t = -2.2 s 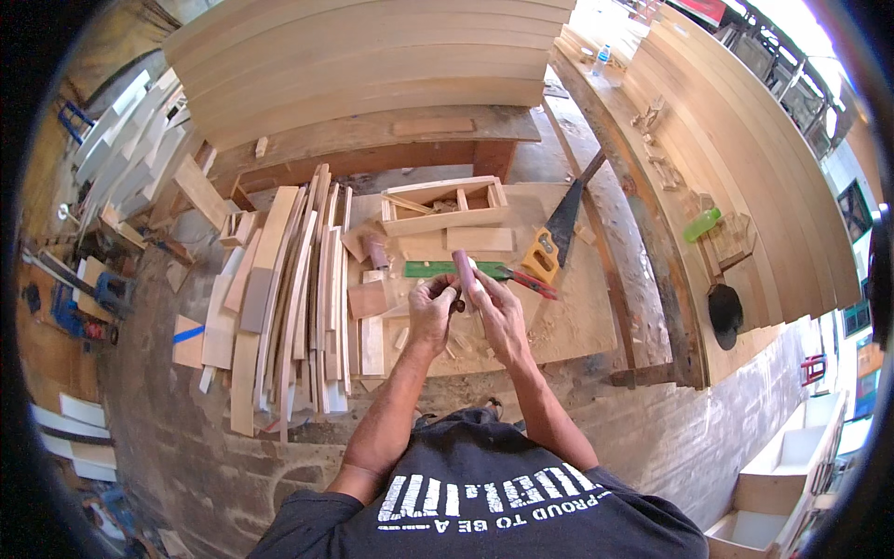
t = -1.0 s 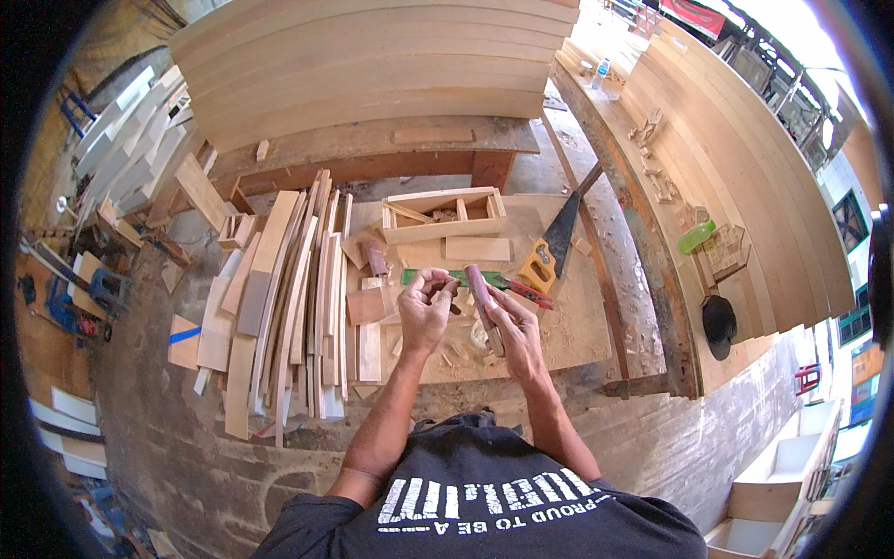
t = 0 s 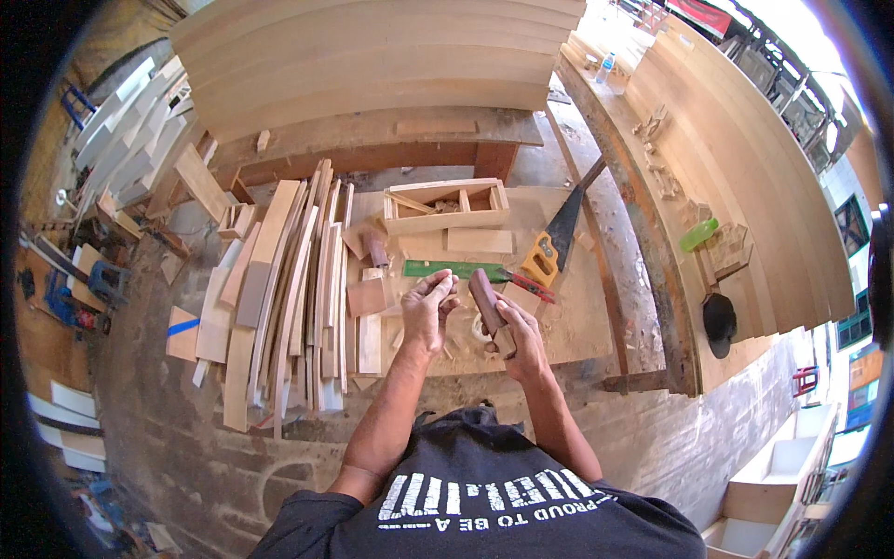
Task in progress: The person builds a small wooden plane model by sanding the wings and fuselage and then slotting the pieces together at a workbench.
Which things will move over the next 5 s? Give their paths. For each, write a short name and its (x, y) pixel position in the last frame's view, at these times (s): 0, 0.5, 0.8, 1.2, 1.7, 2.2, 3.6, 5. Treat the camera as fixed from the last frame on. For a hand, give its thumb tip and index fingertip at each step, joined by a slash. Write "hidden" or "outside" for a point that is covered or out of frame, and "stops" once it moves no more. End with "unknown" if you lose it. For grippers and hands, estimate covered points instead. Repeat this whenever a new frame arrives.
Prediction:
sandpaper-wrapped wooden sanding block: (490, 310) (462, 293) (468, 282) (468, 285) (465, 306) (449, 297) (442, 288) (469, 308)
tiny wooden model part: (453, 279) (446, 287) (452, 288) (451, 286) (440, 286) (433, 287) (427, 285) (425, 280)
left hand: (447, 281)/(447, 272) (444, 284)/(451, 276) (447, 291)/(453, 284) (446, 286)/(445, 280) (431, 288)/(431, 279) (436, 287)/(440, 281) (432, 285)/(438, 280) (417, 282)/(417, 279)
right hand: (501, 305)/(487, 293) (470, 306)/(468, 286) (476, 288)/(471, 272) (477, 285)/(470, 273) (474, 302)/(464, 291) (456, 309)/(460, 290) (449, 298)/(451, 279) (478, 306)/(470, 291)

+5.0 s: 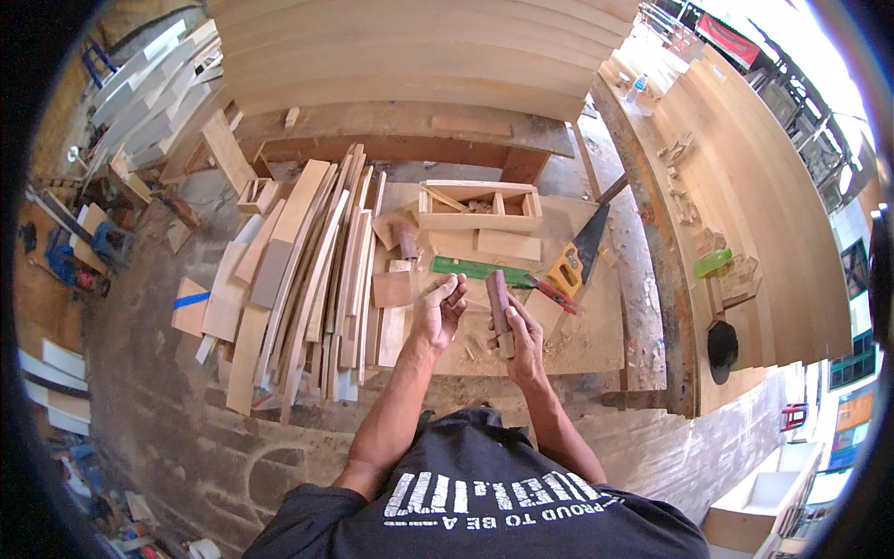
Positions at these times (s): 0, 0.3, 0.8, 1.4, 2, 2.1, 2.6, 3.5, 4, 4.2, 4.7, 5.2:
sandpaper-wrapped wooden sanding block: (500, 310) (501, 321) (480, 309) (464, 301) (488, 306) (480, 299) (479, 284) (489, 300) (488, 305) (487, 305) stops
left hand: (450, 279)/(450, 276) (446, 284)/(443, 279) (447, 288)/(449, 283) (448, 292)/(449, 286) (449, 287)/(450, 279) (446, 284)/(451, 279) (461, 287)/(468, 288) (457, 288)/(460, 284) (463, 285)/(466, 282) (471, 289)/(463, 277) (468, 290)/(449, 274) (454, 285)/(435, 269)
right hand: (511, 310)/(502, 294) (512, 321)/(504, 304) (490, 313)/(482, 296) (472, 313)/(470, 295) (497, 309)/(488, 292) (490, 308)/(481, 290) (483, 302)/(489, 280) (499, 309)/(491, 293) (500, 309)/(488, 293) (498, 314)/(488, 298) stops

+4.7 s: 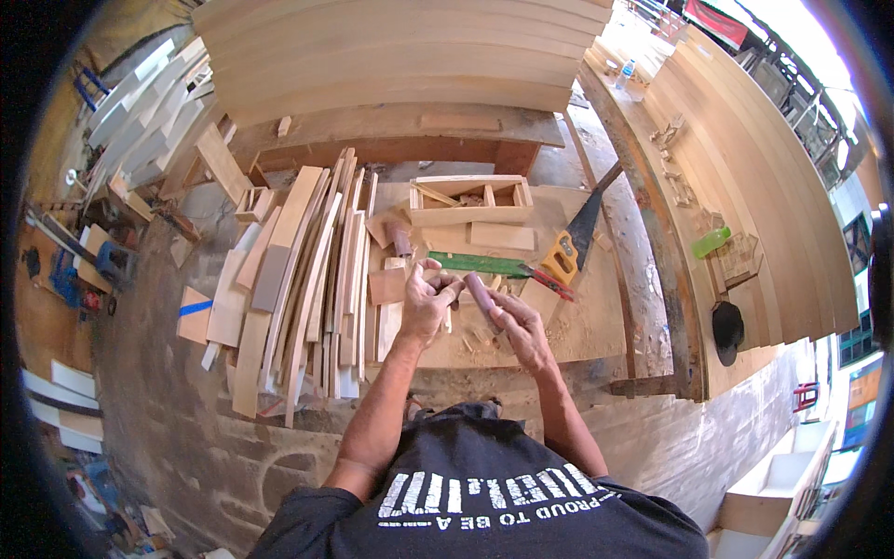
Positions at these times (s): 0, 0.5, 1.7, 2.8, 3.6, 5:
sandpaper-wrapped wooden sanding block: (482, 299) (476, 301) (450, 291) (439, 298) (427, 264) (501, 358)
tiny wooden model part: (460, 282) (449, 278) (422, 272) (405, 257) (414, 263) (422, 284)
left hand: (459, 280)/(440, 265) (445, 276)/(426, 262) (419, 274)/(420, 264) (404, 270)/(405, 260) (413, 267)/(411, 262) (418, 287)/(420, 283)
right hand: (494, 309)/(485, 290) (489, 308)/(482, 289) (461, 299)/(457, 282) (454, 304)/(451, 294) (436, 277)/(442, 262) (512, 369)/(508, 355)

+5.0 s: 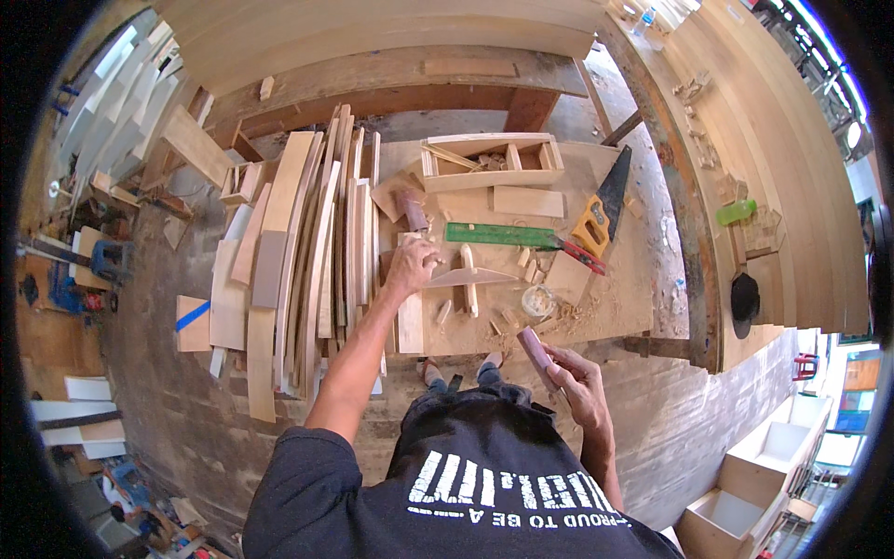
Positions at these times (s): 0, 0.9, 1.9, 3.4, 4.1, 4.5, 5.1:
sandpaper-wrapped wooden sanding block: (539, 359) (557, 352) (511, 217) (523, 217) stops
left hand: (434, 260)/(437, 255) (403, 244)/(404, 239) (424, 245)/(425, 241) (455, 341)/(453, 336) (449, 328)/(445, 319) (445, 288)/(457, 278) (457, 291)/(449, 284)
right hand: (550, 368)/(543, 349) (567, 362)/(565, 341) (515, 232)/(511, 208) (540, 394)/(543, 381) (522, 360)/(519, 348) (483, 279)/(475, 275) (499, 271)/(494, 259)

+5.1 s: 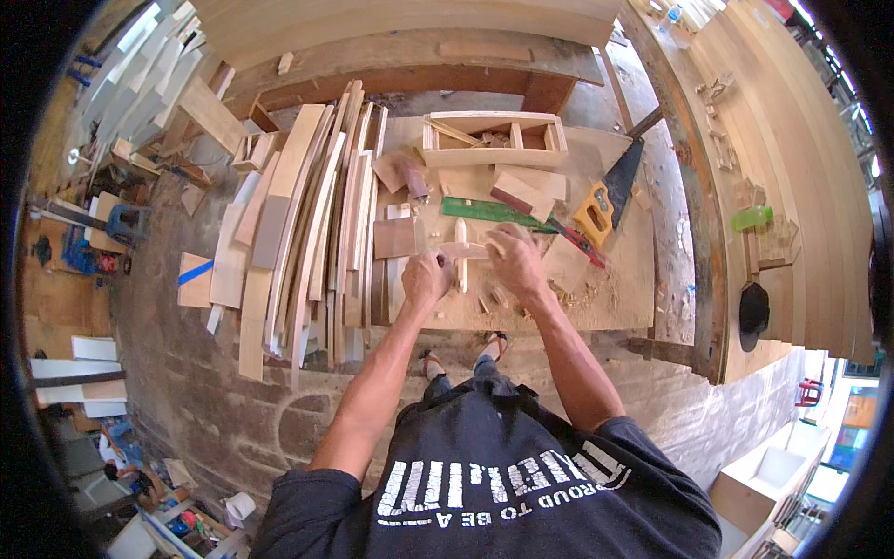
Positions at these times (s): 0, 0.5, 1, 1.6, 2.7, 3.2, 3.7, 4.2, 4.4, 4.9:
wooden model plane with wings: (461, 252) (462, 250) (448, 247) (405, 271) (441, 314) (435, 322) (463, 306) (562, 131) (550, 120) (550, 118)
left hand: (450, 266)/(443, 260) (463, 264)/(441, 246) (449, 253)/(427, 237) (406, 299)/(405, 249) (432, 341)/(426, 315) (427, 325)/(432, 309) (450, 312)/(465, 300) (457, 170)/(450, 158) (463, 188)/(457, 176) (455, 204)/(449, 194)
right hand: (492, 249)/(487, 236) (553, 283)/(556, 274) (537, 293)/(539, 277) (502, 312)/(503, 288) (461, 314)/(461, 307) (451, 328)/(452, 317) (483, 325)/(473, 314) (579, 150)/(579, 142) (563, 133)/(562, 126) (556, 138)/(560, 132)

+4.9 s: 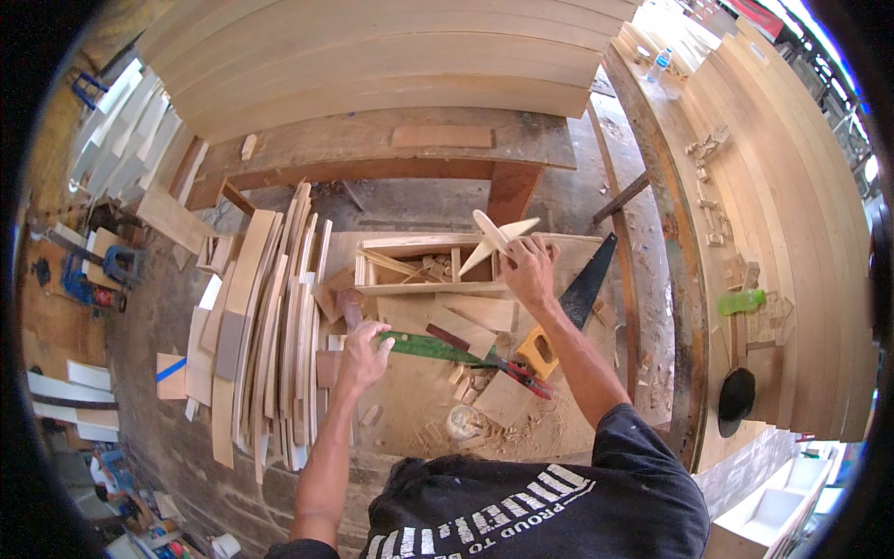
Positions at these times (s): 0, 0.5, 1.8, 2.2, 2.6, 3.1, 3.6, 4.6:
wooden model plane with wings: (497, 238) (505, 263) stops
small tapered wooden piece: (371, 414) (371, 414) (371, 414) (371, 414) (371, 414) (386, 400) (438, 396) (412, 387)
left hand: (389, 342)/(385, 330) (398, 345)/(395, 334) (325, 372)/(324, 370) (362, 367)/(361, 365) (388, 417)/(379, 405) (394, 395)/(385, 389) (435, 397)/(433, 380) (414, 384)/(421, 368)
right hand: (506, 257)/(511, 250) (505, 282)/(515, 273) (502, 347)/(510, 337) (491, 410)/(493, 408) (520, 447)/(525, 444) (461, 375)/(463, 358) (453, 397)/(447, 378) (423, 394)/(430, 381)

